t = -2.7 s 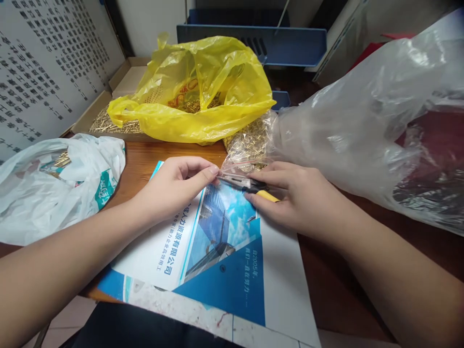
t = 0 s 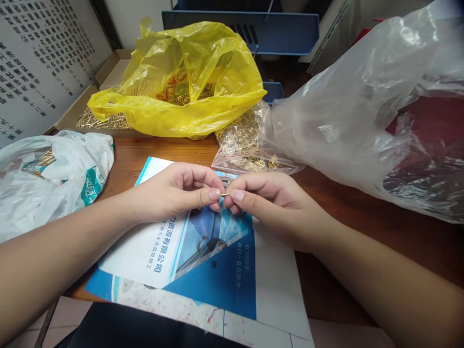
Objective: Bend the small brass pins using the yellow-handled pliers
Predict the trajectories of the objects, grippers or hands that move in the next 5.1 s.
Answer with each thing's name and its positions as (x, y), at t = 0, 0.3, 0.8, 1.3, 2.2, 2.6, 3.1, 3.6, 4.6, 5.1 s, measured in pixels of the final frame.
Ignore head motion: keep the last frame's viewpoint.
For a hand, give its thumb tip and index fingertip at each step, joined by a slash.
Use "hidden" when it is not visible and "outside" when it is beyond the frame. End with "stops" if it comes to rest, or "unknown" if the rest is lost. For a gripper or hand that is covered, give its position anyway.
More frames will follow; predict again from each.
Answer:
yellow plastic bag of brass parts: (187, 82) (187, 82) (187, 82) (187, 82) (187, 82) (187, 82) (187, 82) (187, 85) (192, 88) (189, 94)
small brass pin: (225, 195) (224, 197) (220, 197) (225, 184) (229, 171) (230, 187) hidden hidden hidden hidden
left hand: (232, 200)/(223, 199) (232, 200)/(219, 202) (229, 203)/(217, 204) (225, 183)/(224, 189) (230, 174)/(219, 180) (233, 184)/(241, 183) (161, 115)/(166, 107) (100, 96)/(107, 80) (162, 122)/(170, 132) (172, 127)/(177, 116)
right hand: (225, 196)/(227, 213) (228, 195)/(228, 216) (225, 197)/(225, 220) (226, 190)/(227, 205) (236, 178)/(232, 190) (230, 195)/(237, 218) (232, 189)/(227, 204) (230, 188)/(228, 205) (224, 195)/(227, 209) (222, 191)/(222, 205)

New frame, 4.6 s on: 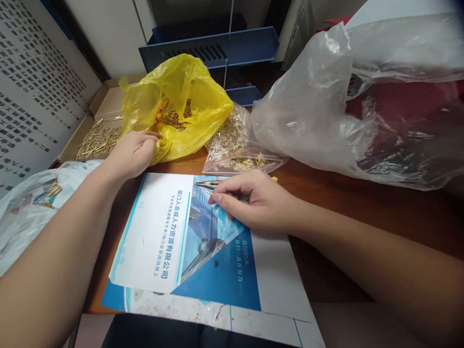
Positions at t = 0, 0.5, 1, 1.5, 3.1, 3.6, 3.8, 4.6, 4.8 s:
yellow plastic bag of brass parts: (175, 108) (174, 113) (168, 110) (174, 116) (165, 104) stops
left hand: (153, 142)/(162, 149) (163, 144)/(167, 133) (173, 155)/(183, 137) (164, 137)/(167, 141) (155, 146)/(157, 165) (214, 187)/(211, 207) (213, 189)/(211, 210) (215, 187)/(207, 211) (215, 187)/(205, 210)
right hand: (216, 200)/(221, 212) (213, 197)/(216, 209) (213, 197)/(214, 208) (206, 198)/(208, 207) (216, 199)/(218, 213) (217, 199)/(212, 212) (218, 199)/(219, 214) (216, 202)/(215, 217) (216, 203)/(213, 217)

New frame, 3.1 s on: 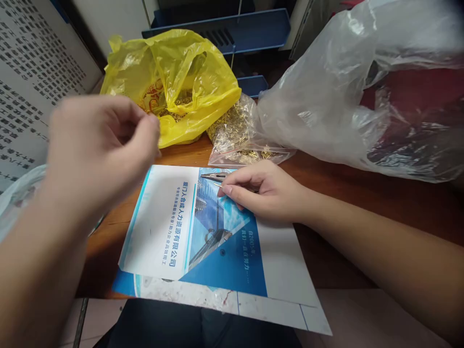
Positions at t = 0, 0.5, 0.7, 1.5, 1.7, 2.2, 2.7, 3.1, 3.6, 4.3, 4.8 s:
yellow-handled pliers: (228, 179) (228, 179) (228, 179) (228, 179) (228, 179) (228, 179) (228, 179) (228, 179) (228, 179) (228, 179) (243, 181)
small brass pin: hidden (219, 187) (220, 186) (217, 189) (218, 191) (217, 189) (213, 189) (213, 191) (213, 191) (213, 186) (210, 183)
left hand: (163, 136)/(164, 156) (221, 179)/(218, 199) (220, 181)/(218, 203) (222, 179)/(213, 204) (223, 179)/(211, 202) (223, 178)/(212, 203) (216, 171)/(211, 198) (215, 171)/(212, 198) (215, 172)/(213, 195) (217, 172)/(213, 198) (211, 184)/(209, 189)
right hand: (223, 192)/(225, 206) (224, 191)/(219, 204) (226, 191)/(226, 206) (224, 194)/(222, 209) (224, 195)/(220, 209) (223, 195)/(215, 207) (217, 194)/(218, 211) (215, 197)/(225, 216) (217, 194)/(230, 217) (217, 192)/(227, 213) (240, 196)/(242, 185)

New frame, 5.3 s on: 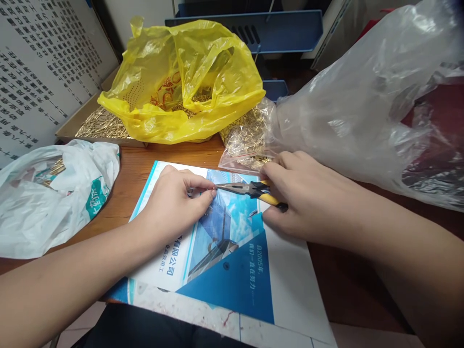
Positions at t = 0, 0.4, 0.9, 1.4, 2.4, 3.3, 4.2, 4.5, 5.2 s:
yellow-handled pliers: (258, 190) (259, 190) (249, 195) (251, 196) (253, 191) (247, 193) (264, 201) stops
small brass pin: (215, 188) (213, 187) (213, 188) (214, 189) (214, 188) (219, 197) (235, 197) (234, 196) (226, 190)
left hand: (216, 191)/(219, 192) (213, 192)/(216, 200) (212, 193)/(215, 204) (209, 194)/(214, 203) (210, 194)/(214, 203) (214, 200)/(208, 212) (226, 192)/(222, 204) (225, 189)/(217, 204) (211, 179)/(207, 199)
right hand: (268, 201)/(273, 191) (273, 205)/(271, 195) (245, 204)/(268, 210) (254, 204)/(277, 209) (252, 207)/(279, 212) (236, 195)/(223, 185) (245, 195)/(248, 210) (246, 193)/(250, 209) (244, 190)/(244, 207)

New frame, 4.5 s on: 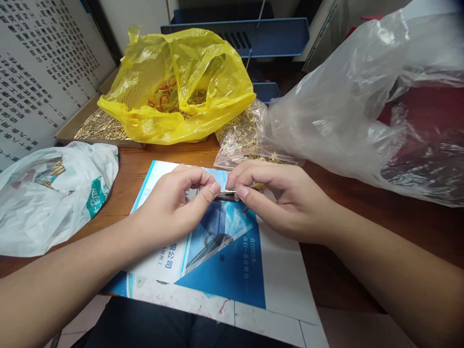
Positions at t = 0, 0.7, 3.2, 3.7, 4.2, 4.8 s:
small brass pin: (228, 191) (219, 186) hidden hidden hidden hidden
left hand: (219, 186)/(212, 200) (206, 176)/(202, 195) (212, 177)/(216, 176) (212, 178)/(215, 176) (218, 179)/(219, 180) (234, 205)/(227, 214)

